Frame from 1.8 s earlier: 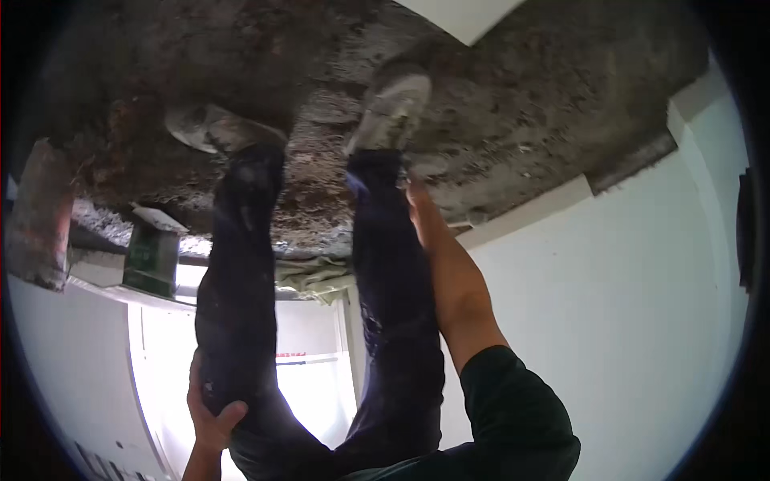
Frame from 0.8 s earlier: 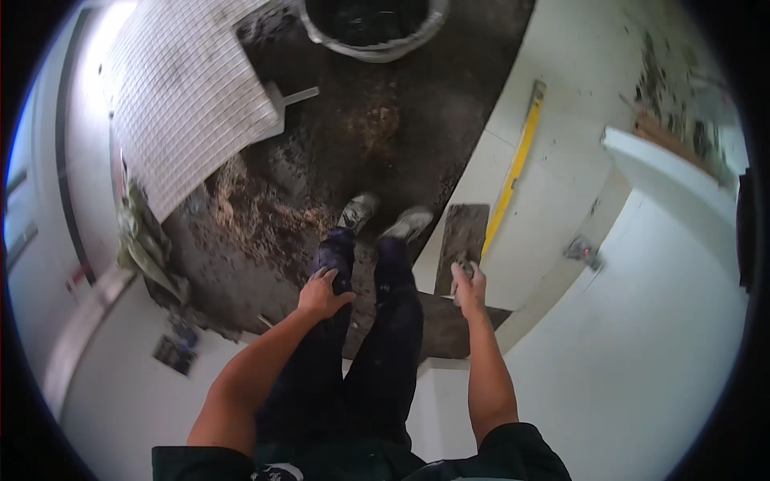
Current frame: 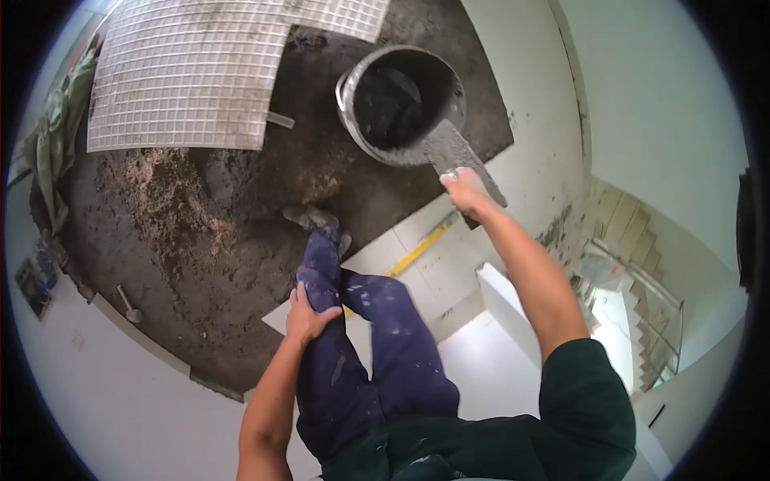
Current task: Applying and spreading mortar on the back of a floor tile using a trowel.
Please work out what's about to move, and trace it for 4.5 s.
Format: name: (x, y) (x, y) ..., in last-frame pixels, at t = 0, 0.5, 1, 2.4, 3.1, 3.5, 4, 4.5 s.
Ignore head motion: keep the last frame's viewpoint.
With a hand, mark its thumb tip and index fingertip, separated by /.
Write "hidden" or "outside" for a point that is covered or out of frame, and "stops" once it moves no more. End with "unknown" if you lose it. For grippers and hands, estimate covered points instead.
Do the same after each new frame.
rectangular steel trowel: (463, 171) (434, 105) hidden outside (448, 89) (429, 95) (409, 102) (392, 109)
left hand: (336, 309)/(304, 286) (343, 286)/(321, 277) (384, 279)/(366, 276) (368, 265)/(353, 268) (365, 269)/(350, 272) (378, 279)/(361, 281) (378, 272)/(359, 273) (376, 262)/(356, 265)
right hand: (442, 176)/(450, 182) (419, 115)/(421, 116) (379, 117)/(384, 117) outside (444, 113)/(457, 112) (406, 129)/(410, 132) (385, 121)/(390, 123) (401, 121)/(403, 117)

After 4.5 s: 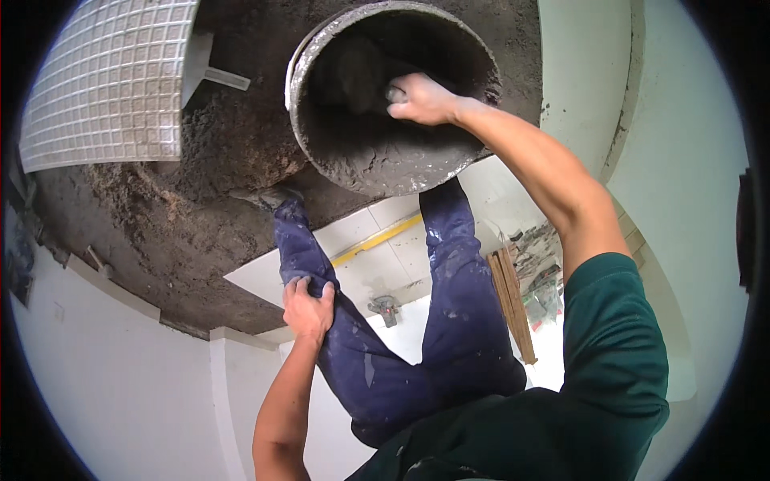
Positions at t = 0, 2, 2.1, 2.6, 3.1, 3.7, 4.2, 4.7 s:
rectangular steel trowel: (383, 89) (453, 130) (436, 106) (410, 101) (383, 96) (409, 115) outside hidden
left hand: (327, 288)/(306, 282) (311, 287)/(296, 283) (316, 289)/(300, 284) (320, 293)/(302, 288) (336, 287)/(314, 281) (323, 279)/(303, 273) (308, 284)/(293, 277) (312, 284)/(298, 276)
right hand: (392, 112)/(397, 103) (437, 129)/(437, 132) (416, 99)/(417, 106) (380, 80)/(384, 86) (364, 85)/(368, 89) (407, 141)/(415, 147) outside unknown

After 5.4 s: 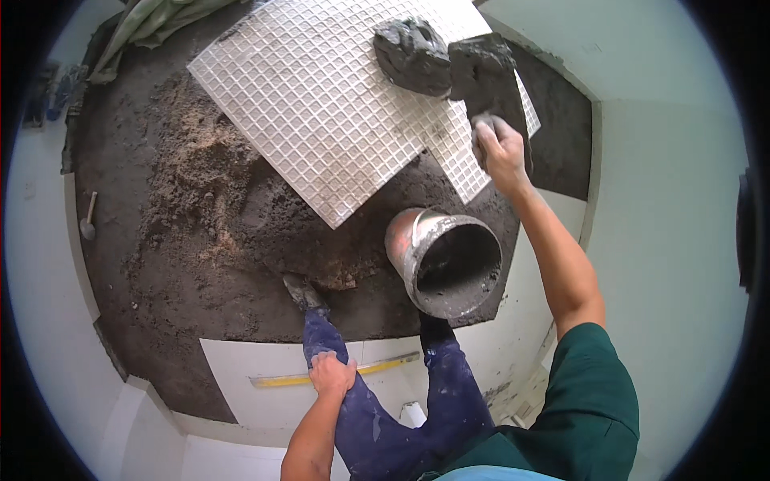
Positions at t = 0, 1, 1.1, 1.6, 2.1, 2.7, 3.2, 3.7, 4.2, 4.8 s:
rectangular steel trowel: (490, 103) (480, 333) (486, 337) (491, 317) (542, 328) (580, 225) (544, 96) (422, 11) (414, 18) (431, 41)
left hand: (352, 362)/(333, 356) (347, 360)/(329, 348) (345, 360)/(328, 348) (364, 394)/(343, 391) (436, 374)/(417, 374) (485, 310)/(471, 314) (502, 214)/(483, 221) (462, 192)/(464, 203) (462, 195)/(461, 196) (610, 120)/(605, 110)
right hand: (479, 125)/(474, 136) (482, 342)/(483, 329) (487, 346)/(488, 334) (492, 333)/(490, 331) (544, 333)/(542, 337) (581, 228)/(581, 233) (551, 106)/(552, 104) (419, 15)/(424, 14) (434, 39)/(429, 29) (437, 26)/(438, 22)

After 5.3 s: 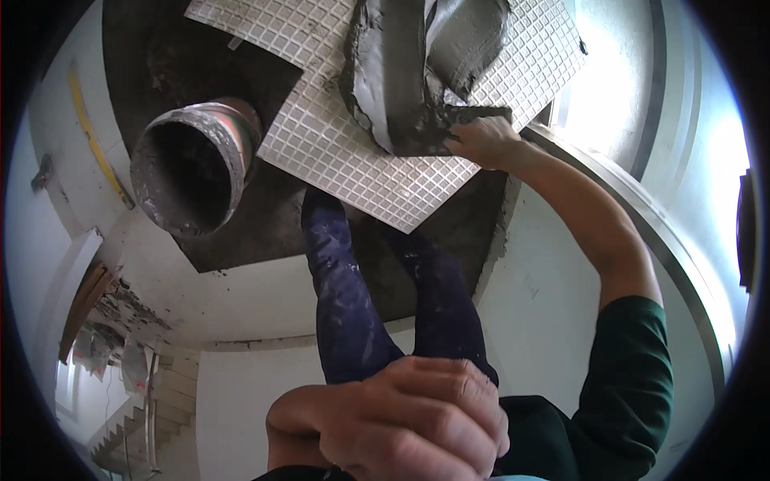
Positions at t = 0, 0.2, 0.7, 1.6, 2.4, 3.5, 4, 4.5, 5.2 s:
rectangular steel trowel: (452, 126) (494, 50) (470, 136) (516, 34) (422, 123) (523, 28) outside outside outside
left hand: outside outside (368, 271)/(379, 271) (291, 173)/(308, 174) (282, 171)/(305, 165) (277, 179)/(306, 164) unknown
right hand: (458, 138)/(465, 126) (492, 75)/(501, 70) (476, 147)/(483, 147) (511, 50)/(520, 58) (427, 141)/(441, 134) (544, 38)/(528, 37) outside outside outside

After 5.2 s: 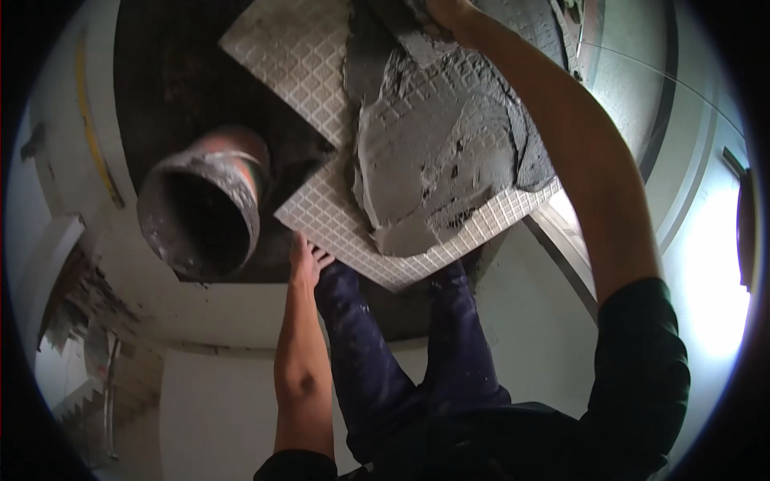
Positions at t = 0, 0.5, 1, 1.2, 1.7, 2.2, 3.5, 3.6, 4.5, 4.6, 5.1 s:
rectangular steel trowel: (415, 22) (405, 158) (447, 222) (436, 258) (390, 197) (432, 163) (462, 241) (452, 248) (552, 185) (560, 177) (517, 36)
left hand: (297, 231)/(309, 229) (297, 227)/(310, 226) (296, 223)/(308, 224) (301, 221)/(311, 220) (297, 217)/(313, 213) (283, 217)/(311, 211) (349, 321)/(319, 288) (347, 318)/(321, 286) (350, 311)/(323, 281) (350, 309)/(324, 280) (345, 304)/(316, 276)
right hand: outside/(422, 11) (408, 169)/(426, 162) (453, 252)/(460, 244) (443, 268)/(448, 259) (398, 230)/(404, 213) (435, 181)/(440, 165) (464, 256)/(463, 253) (446, 266)/(450, 254) (556, 193)/(543, 199) (564, 184)/(554, 188) (537, 43)/(519, 45)

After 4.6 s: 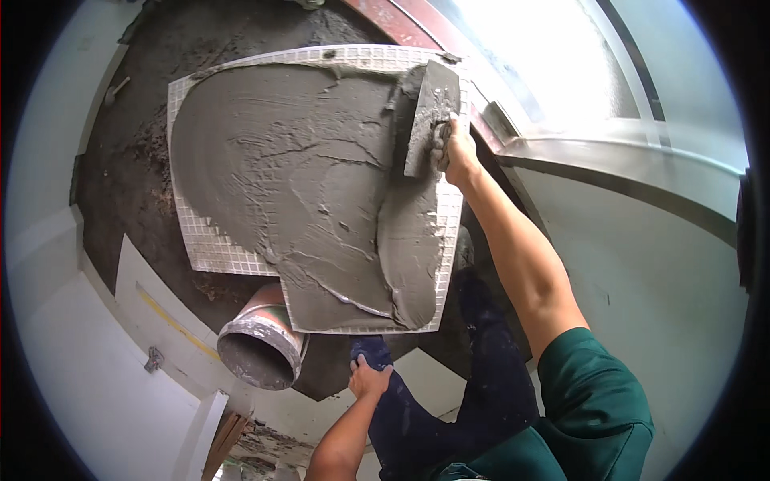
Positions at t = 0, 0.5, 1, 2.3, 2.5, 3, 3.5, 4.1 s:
rectangular steel trowel: (432, 120) (257, 119) (209, 131) (208, 110) (221, 192) (200, 233) (239, 243) (226, 181)
left hand: (389, 368)/(358, 356) (376, 367)/(349, 356) (384, 357)/(358, 351) (403, 350)/(380, 347) (399, 353)/(377, 350) (392, 361)/(371, 357) (394, 351)/(372, 346) (395, 351)/(373, 347)
right hand: (448, 117)/(437, 135) (268, 102)/(263, 122) (200, 113)/(216, 118) (198, 97)/(212, 104) (211, 184)/(234, 178) (193, 226)/(213, 217) (232, 235)/(248, 224) (223, 188)/(237, 172)

